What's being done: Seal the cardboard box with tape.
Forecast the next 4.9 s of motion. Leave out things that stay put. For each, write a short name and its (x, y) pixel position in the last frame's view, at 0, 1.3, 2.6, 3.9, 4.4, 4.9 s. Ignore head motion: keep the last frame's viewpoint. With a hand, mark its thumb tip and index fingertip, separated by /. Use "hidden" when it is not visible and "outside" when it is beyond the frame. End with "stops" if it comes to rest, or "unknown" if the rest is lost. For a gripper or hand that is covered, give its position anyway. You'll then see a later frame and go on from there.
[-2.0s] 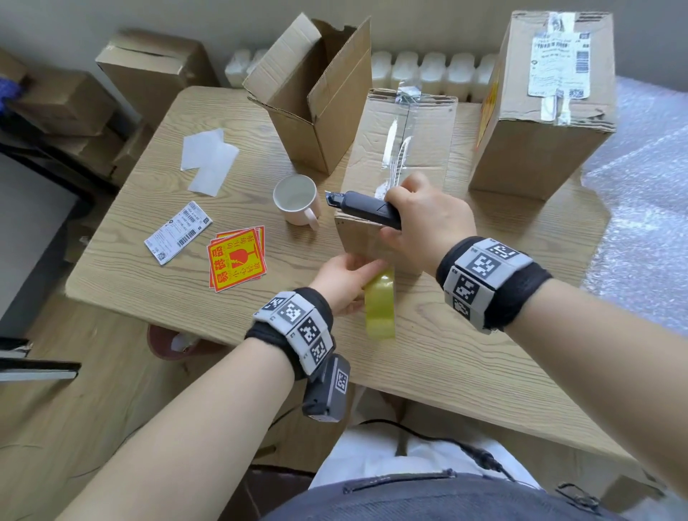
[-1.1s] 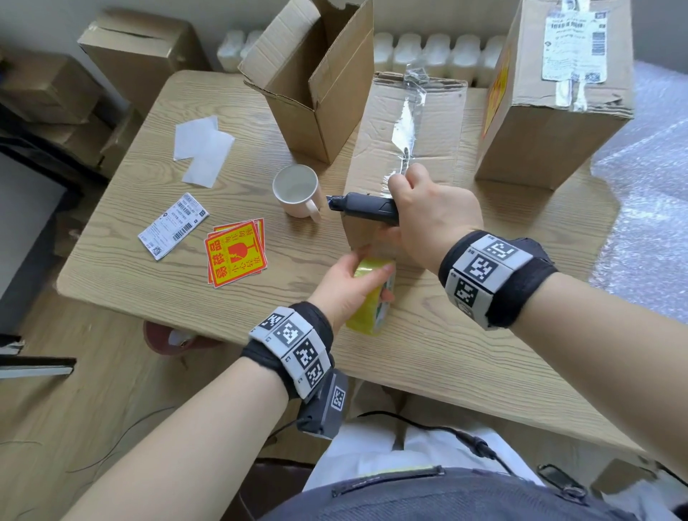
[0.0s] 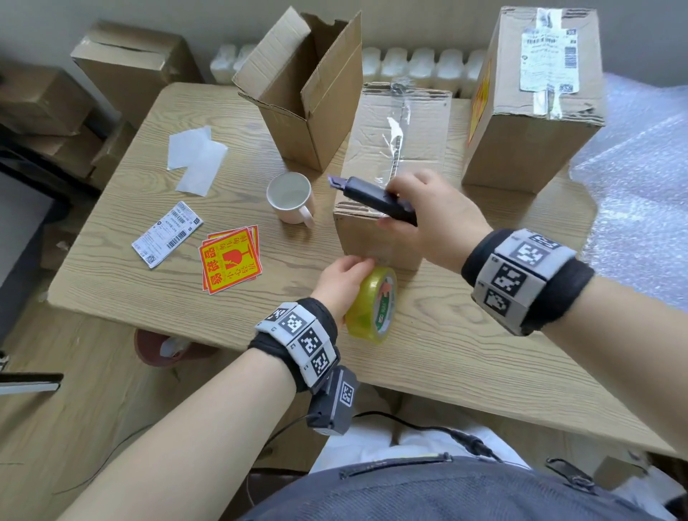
black utility knife: (380, 201) (414, 247) (405, 290) stops
yellowish tape roll: (372, 303) (363, 298) (352, 307) (370, 310) stops
left hand: (376, 258)/(376, 259) (357, 252)/(362, 257) (351, 258)/(354, 264) (370, 260)/(370, 270) (365, 265)/(365, 267) (372, 272)/(371, 256)
right hand: (374, 220)/(386, 199) (434, 246)/(429, 251) (382, 243)/(369, 235) (372, 273)/(380, 274) (370, 275)/(376, 265) (374, 266)/(379, 269)

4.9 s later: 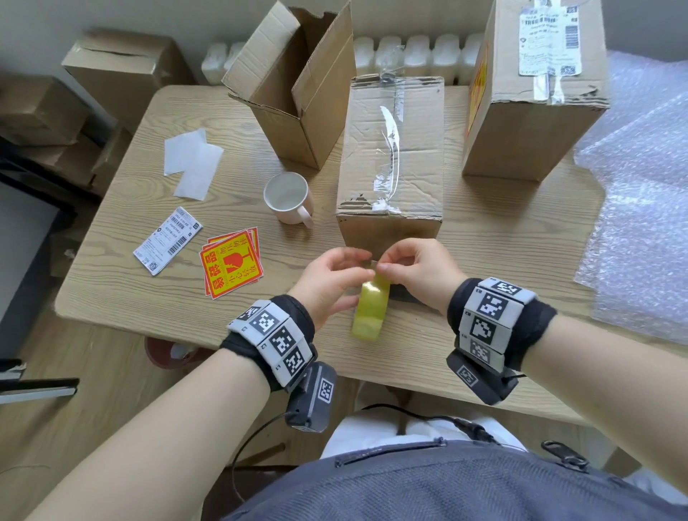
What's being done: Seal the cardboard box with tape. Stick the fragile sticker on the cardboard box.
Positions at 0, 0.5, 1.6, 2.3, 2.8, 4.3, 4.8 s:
yellowish tape roll: (372, 306) (362, 303) (342, 305) stops
red and yellow fragile sticker: (232, 263) (232, 263) (232, 263) (232, 263) (227, 260) (280, 227) (284, 185)
left hand: (372, 272)/(370, 256) (363, 278)/(369, 278) (352, 261)/(349, 241) (270, 275)/(264, 262) (238, 306)/(230, 281) (258, 251)/(259, 242) (269, 226)/(267, 220)
right hand: (375, 266)/(380, 269) (415, 300)/(420, 269) (387, 256)/(382, 240) (303, 256)/(301, 259) (237, 271)/(252, 275) (298, 242)/(303, 221) (293, 212)/(292, 193)

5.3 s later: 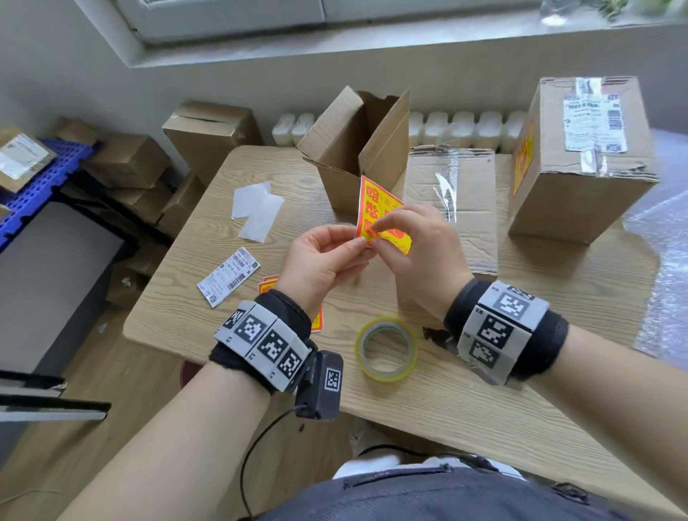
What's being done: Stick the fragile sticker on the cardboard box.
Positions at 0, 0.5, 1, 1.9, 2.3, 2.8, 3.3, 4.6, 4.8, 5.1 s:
taped cardboard box: (454, 215) (454, 215) (454, 215) (454, 215) (454, 215) (454, 215) (447, 200) (454, 196) stops
red and yellow fragile sticker: (381, 215) (379, 238) (378, 243) (381, 253) (385, 258) (407, 272) (375, 235) (337, 188) (341, 176) (334, 187)
white square sticker backing paper: hidden hidden hidden hidden (380, 235) (397, 251) (364, 237) (289, 208) (256, 214) (256, 213)
left hand: (364, 241)/(364, 234) (386, 227)/(388, 234) (379, 231)/(388, 229) (379, 230)/(385, 233) (365, 232)/(369, 235) (392, 250)/(397, 252) (375, 218)/(379, 219) (248, 211)/(246, 212) (226, 227)/(230, 227) (233, 221)/(236, 222)
right hand: (372, 239)/(371, 233) (392, 227)/(386, 223) (387, 229)/(382, 222) (388, 222)/(384, 226) (421, 223)/(418, 231) (446, 237)/(440, 245) (410, 224)/(404, 233) (380, 174)/(372, 180) (372, 167)/(361, 173) (360, 180)/(350, 185)

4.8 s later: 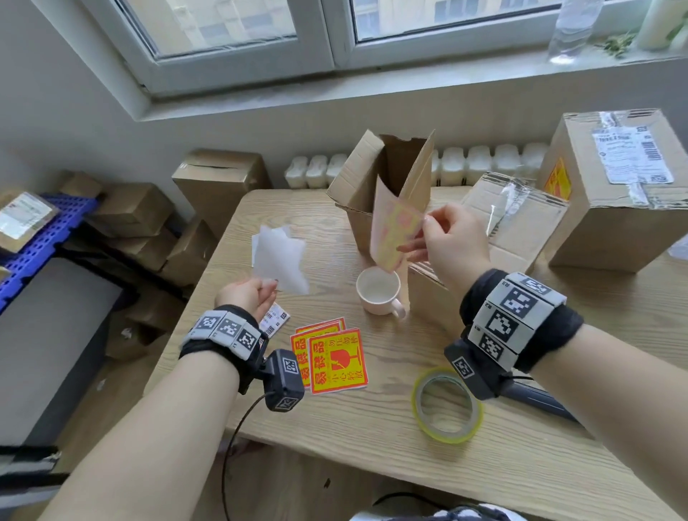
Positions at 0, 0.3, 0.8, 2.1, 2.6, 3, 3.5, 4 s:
taped cardboard box: (503, 234) (503, 234) (503, 234) (489, 250) (482, 262) (477, 270) (472, 263) (487, 256)
red and yellow fragile sticker: (393, 227) (385, 237) (400, 219) (610, 299) (615, 267) (580, 236) (583, 234) (598, 260)
left hand: (260, 282)/(261, 280) (262, 273)/(263, 272) (372, 250)/(363, 236) (534, 309)/(479, 239) (541, 242)/(508, 211) (526, 197)/(519, 185) (541, 184)/(523, 193) (535, 282)/(491, 208)
right hand: (428, 216)/(419, 223) (415, 230)/(406, 236) (422, 228)/(414, 233) (640, 303)/(652, 307) (647, 273)/(659, 274) (609, 241)/(616, 242) (613, 243)/(622, 242) (625, 270)/(632, 270)

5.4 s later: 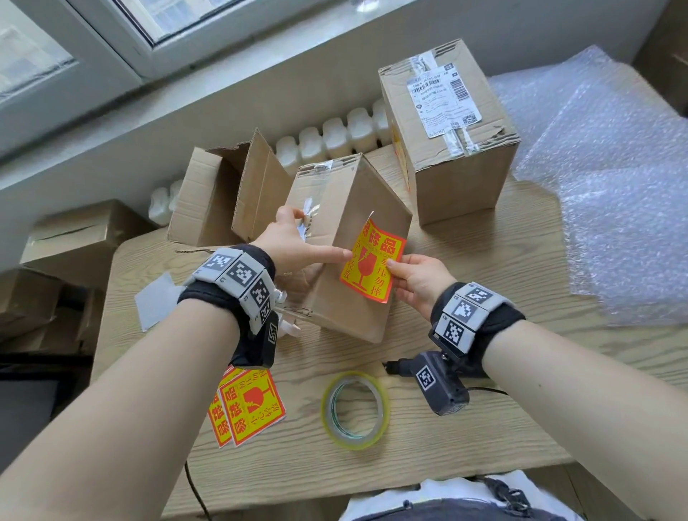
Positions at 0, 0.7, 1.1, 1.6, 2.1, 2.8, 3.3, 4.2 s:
taped cardboard box: (344, 247) (343, 245) (342, 246) (338, 248) (343, 249) (351, 253) (358, 253) (364, 250)
red and yellow fragile sticker: (373, 261) (359, 256) (360, 256) (355, 258) (367, 256) (394, 274) stops
left hand: (347, 251)/(299, 214) (337, 250)/(297, 216) (336, 249)/(297, 215) (334, 244)/(299, 215) (341, 246)/(305, 216) (365, 242)/(317, 219) (389, 257)/(337, 226) (249, 351)/(241, 339)
right hand: (383, 263)/(383, 263) (374, 256)/(399, 275) (398, 243)/(385, 232) (353, 249)/(339, 240) (379, 294)/(376, 299) (387, 296)/(381, 298) (404, 245)/(395, 216) (285, 346)/(270, 345)

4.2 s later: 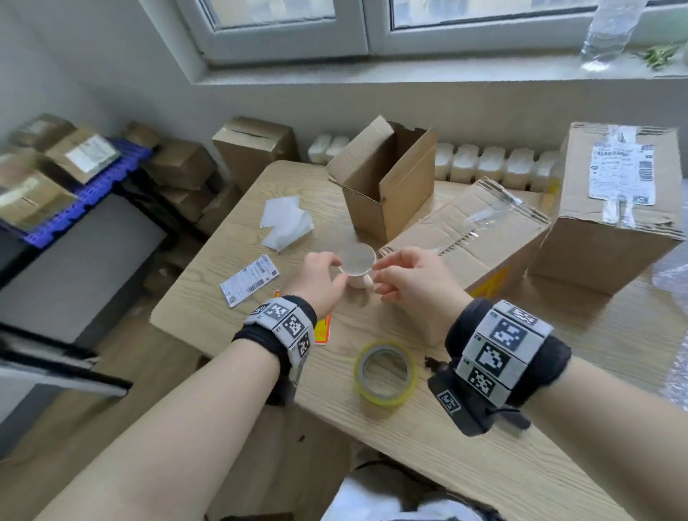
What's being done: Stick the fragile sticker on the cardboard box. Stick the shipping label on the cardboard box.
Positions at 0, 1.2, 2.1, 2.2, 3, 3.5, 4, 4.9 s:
white shipping label: (249, 280) (249, 278) (261, 272) (266, 275) (271, 269) (267, 266) (261, 268) (274, 270)
white shipping label: hidden hidden (178, 266) (166, 265) stops
left hand: (343, 273)/(339, 263) (229, 300)/(240, 300) (254, 285)/(254, 285) (256, 284)/(257, 285) (250, 287)/(256, 285) (256, 273)/(256, 266) (257, 272)/(258, 261) (253, 276)/(258, 271)
right hand: (383, 276)/(373, 269) (291, 276)/(286, 276) (272, 288)/(272, 291) (265, 286)/(268, 290) (286, 283)/(286, 271) (257, 277)/(263, 274) (261, 271)/(261, 273) (285, 260)/(280, 267)

